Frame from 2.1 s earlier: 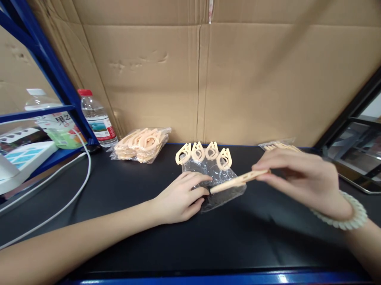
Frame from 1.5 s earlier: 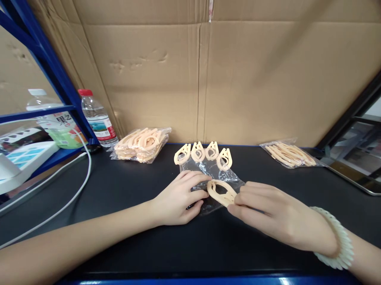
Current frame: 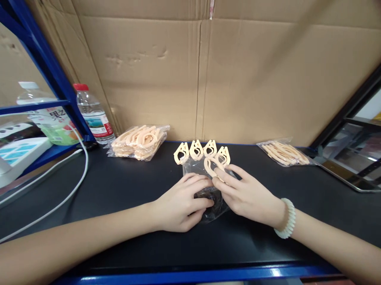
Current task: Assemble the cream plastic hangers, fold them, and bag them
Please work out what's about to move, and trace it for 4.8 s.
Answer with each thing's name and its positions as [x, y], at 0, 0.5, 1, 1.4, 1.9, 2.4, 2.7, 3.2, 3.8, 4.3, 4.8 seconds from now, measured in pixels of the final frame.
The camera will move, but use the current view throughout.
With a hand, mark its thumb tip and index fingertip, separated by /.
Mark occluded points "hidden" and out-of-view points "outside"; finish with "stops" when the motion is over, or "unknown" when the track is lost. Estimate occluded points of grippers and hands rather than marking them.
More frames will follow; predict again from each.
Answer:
folded cream plastic hanger: [223, 156] [223, 156] [232, 159] [244, 168] [236, 218] [200, 174] [196, 172] [191, 168] stops
folded cream plastic hanger: [210, 149] [210, 149] [210, 149] [210, 149] [210, 149] [210, 149] [210, 149] [210, 149] [209, 150] [235, 159] [248, 212]
left hand: [202, 206]/[215, 206] [203, 206]/[215, 206] [201, 202]/[209, 200] [198, 201]/[209, 198] [198, 199]/[212, 193] [200, 200]/[215, 186] [199, 201]/[216, 186] [199, 199]/[214, 186] [199, 199]/[209, 198] [199, 200]/[209, 200] [201, 199]/[215, 193]
right hand: [220, 192]/[216, 186] [235, 154]/[222, 148] [245, 161]/[236, 158] [265, 169]/[253, 163] [279, 249]/[246, 224] [210, 200]/[204, 192] [208, 201]/[200, 195] [213, 200]/[206, 203] [220, 148]/[206, 145] [250, 164]/[240, 161] [310, 255]/[269, 228]

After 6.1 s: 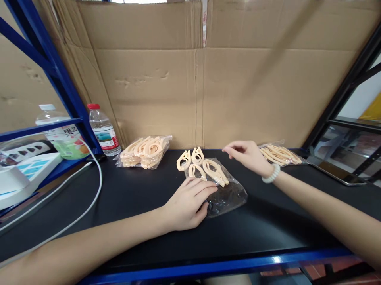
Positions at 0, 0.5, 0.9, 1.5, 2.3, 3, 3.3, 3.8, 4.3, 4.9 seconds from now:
folded cream plastic hanger: [198, 156] [197, 157] [205, 154] [243, 172] [209, 180] [197, 169] stops
folded cream plastic hanger: [184, 161] [184, 161] [184, 161] [184, 161] [184, 161] [184, 161] [183, 162] [192, 156] [246, 181] [215, 172]
clear plastic bag: [217, 188] [216, 189] [217, 187] [219, 188] [213, 183] [217, 188] [217, 187] [215, 187] [216, 186] [210, 179]
left hand: [206, 202]/[220, 192] [206, 203]/[219, 191] [206, 202]/[219, 191] [207, 201]/[221, 191] [205, 201]/[220, 181] [208, 204]/[217, 201] [208, 204]/[216, 202] [207, 205]/[216, 202] [206, 202]/[219, 193] [204, 198]/[218, 182]
right hand: [224, 152]/[222, 156] [204, 153]/[192, 151] [215, 154]/[212, 154] [262, 168]/[256, 166] [212, 198]/[207, 197] [205, 151]/[199, 153] [190, 152]/[180, 154] [202, 150]/[198, 152] [270, 179]/[265, 174] [222, 189]/[221, 190]

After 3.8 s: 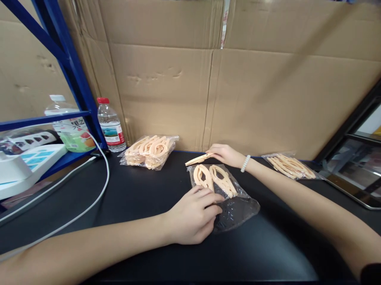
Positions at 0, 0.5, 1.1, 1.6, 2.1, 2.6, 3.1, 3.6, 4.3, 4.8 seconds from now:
folded cream plastic hanger: [204, 177] [204, 177] [204, 177] [204, 177] [204, 177] [210, 176] [207, 173] [206, 175] [205, 175] [209, 167]
folded cream plastic hanger: [199, 159] [271, 201] [228, 182] [232, 189] [223, 169] [223, 168] [223, 171] [224, 174] [223, 174] [230, 165]
clear plastic bag: [224, 197] [226, 197] [220, 188] [223, 190] [218, 186] [222, 183] [217, 182] [217, 177] [214, 176] [219, 166]
left hand: [215, 216]/[224, 213] [214, 213]/[229, 204] [212, 208]/[230, 193] [210, 201]/[217, 202] [207, 205]/[218, 205] [216, 206]/[221, 208] [199, 197]/[201, 202] [199, 180]/[198, 179] [199, 191]/[197, 191] [197, 167]/[195, 174]
right hand: [210, 154]/[205, 155] [296, 198]/[291, 193] [233, 202]/[231, 201] [243, 220]/[241, 221] [229, 178]/[226, 178] [254, 171]/[241, 169] [240, 194]/[240, 196] [242, 177]/[243, 179] [244, 185]/[236, 183] [247, 158]/[243, 163]

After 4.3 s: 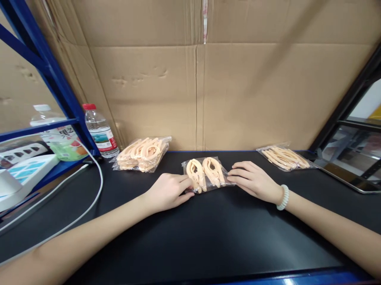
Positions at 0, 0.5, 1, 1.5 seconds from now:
folded cream plastic hanger: [196, 174] [197, 166] [154, 152] hidden
folded cream plastic hanger: [214, 172] [217, 162] [178, 152] hidden
clear plastic bag: [207, 174] [208, 164] [167, 151] [142, 144]
left hand: [192, 191]/[189, 191] [186, 167]/[184, 174] [141, 131]/[143, 135] [133, 132]/[130, 131]
right hand: [236, 181]/[228, 180] [236, 154]/[233, 159] [187, 123]/[186, 122] [165, 131]/[169, 131]

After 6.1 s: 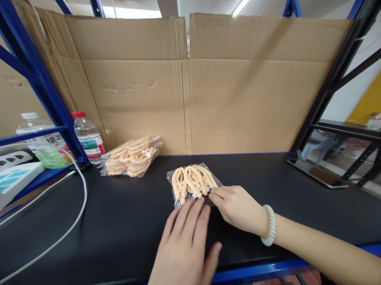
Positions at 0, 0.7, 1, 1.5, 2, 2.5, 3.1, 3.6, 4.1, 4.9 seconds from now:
clear plastic bag: [194, 186] [196, 193] [198, 192] [197, 193] [194, 193] [190, 194] [191, 196] [195, 204] [193, 201] [190, 198]
bunch of folded cream hangers: [193, 182] [192, 182] [191, 181] [191, 183] [188, 185] [183, 190] [186, 196] [193, 203] [189, 200] [196, 206]
left hand: [220, 257]/[227, 232] [212, 248]/[209, 226] [198, 238]/[206, 223] [192, 165]/[189, 163] [189, 167]/[187, 165] [185, 168]/[182, 169] [184, 171]/[182, 168] [185, 173]/[182, 171] [184, 173]/[178, 176] [182, 174]/[179, 173]
right hand: [216, 201]/[214, 205] [217, 212]/[207, 195] [221, 207]/[207, 189] [198, 205]/[193, 182] [190, 206]/[178, 180] [189, 211]/[172, 194] [196, 223]/[181, 203] [207, 238]/[189, 209] [197, 232]/[182, 207] [212, 234]/[195, 220]

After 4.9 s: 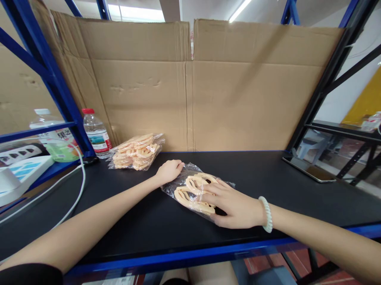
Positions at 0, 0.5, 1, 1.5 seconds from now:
clear plastic bag: [192, 190] [186, 184] [185, 181] [172, 138]
bunch of folded cream hangers: [198, 193] [205, 192] [225, 198] [238, 187]
left hand: [184, 168]/[181, 167] [181, 165]/[178, 164] [179, 163]/[175, 161] [143, 116]/[144, 123]
right hand: [212, 216]/[197, 205] [227, 213]/[203, 202] [251, 219]/[223, 210] [256, 203]/[238, 191]

